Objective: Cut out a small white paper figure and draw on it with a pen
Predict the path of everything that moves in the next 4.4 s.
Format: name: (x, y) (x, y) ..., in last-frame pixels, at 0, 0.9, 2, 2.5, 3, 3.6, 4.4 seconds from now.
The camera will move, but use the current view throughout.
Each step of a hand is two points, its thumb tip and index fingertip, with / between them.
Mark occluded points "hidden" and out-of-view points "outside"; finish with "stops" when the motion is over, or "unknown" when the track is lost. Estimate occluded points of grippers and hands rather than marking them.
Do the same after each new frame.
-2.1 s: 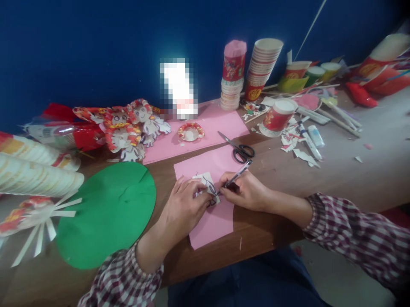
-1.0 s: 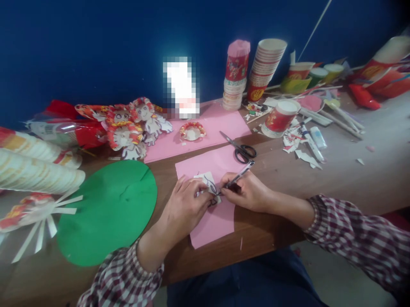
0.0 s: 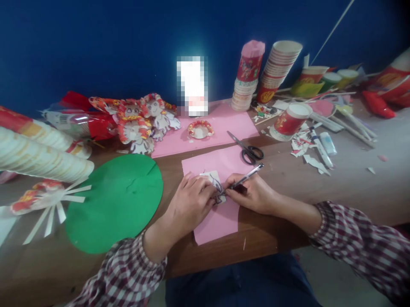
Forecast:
black and clear pen: (244, 178) (243, 181) (247, 174) (246, 172) (255, 172) (266, 197) (255, 204)
right hand: (229, 191)/(225, 192) (228, 193)/(222, 192) (231, 186)/(229, 187) (231, 187)/(231, 188) (235, 183)/(233, 183) (236, 195)/(235, 194) (231, 198)/(229, 199)

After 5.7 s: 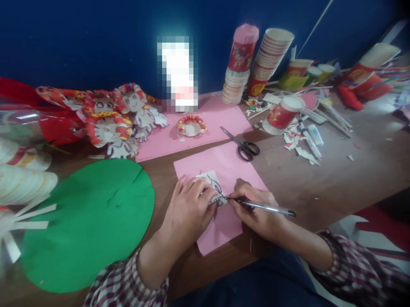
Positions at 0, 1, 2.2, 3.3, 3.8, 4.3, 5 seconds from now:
black and clear pen: (259, 206) (269, 199) (251, 182) (249, 185) stops
right hand: (234, 200)/(232, 202) (238, 197)/(239, 199) (230, 195)/(229, 196) (227, 196)/(225, 196) stops

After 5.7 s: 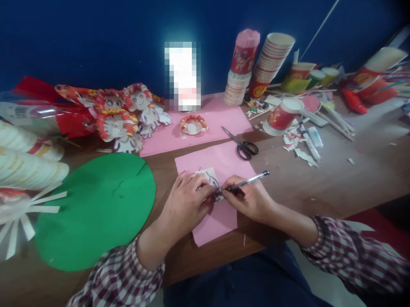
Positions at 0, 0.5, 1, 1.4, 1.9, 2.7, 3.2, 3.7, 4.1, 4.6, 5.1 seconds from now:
black and clear pen: (245, 182) (245, 181) (245, 182) (245, 182) (245, 182) (245, 181) (244, 181) (244, 181) (257, 178) (253, 188) (245, 189)
right hand: (225, 192)/(223, 193) (224, 192)/(222, 192) (224, 192)/(223, 193) (225, 192)/(224, 194) (226, 193)/(225, 195) (226, 193)/(226, 196) (226, 193)/(226, 195) (226, 194)/(227, 197) (233, 190)/(233, 192) (232, 196)/(229, 197) (224, 195)/(221, 195)

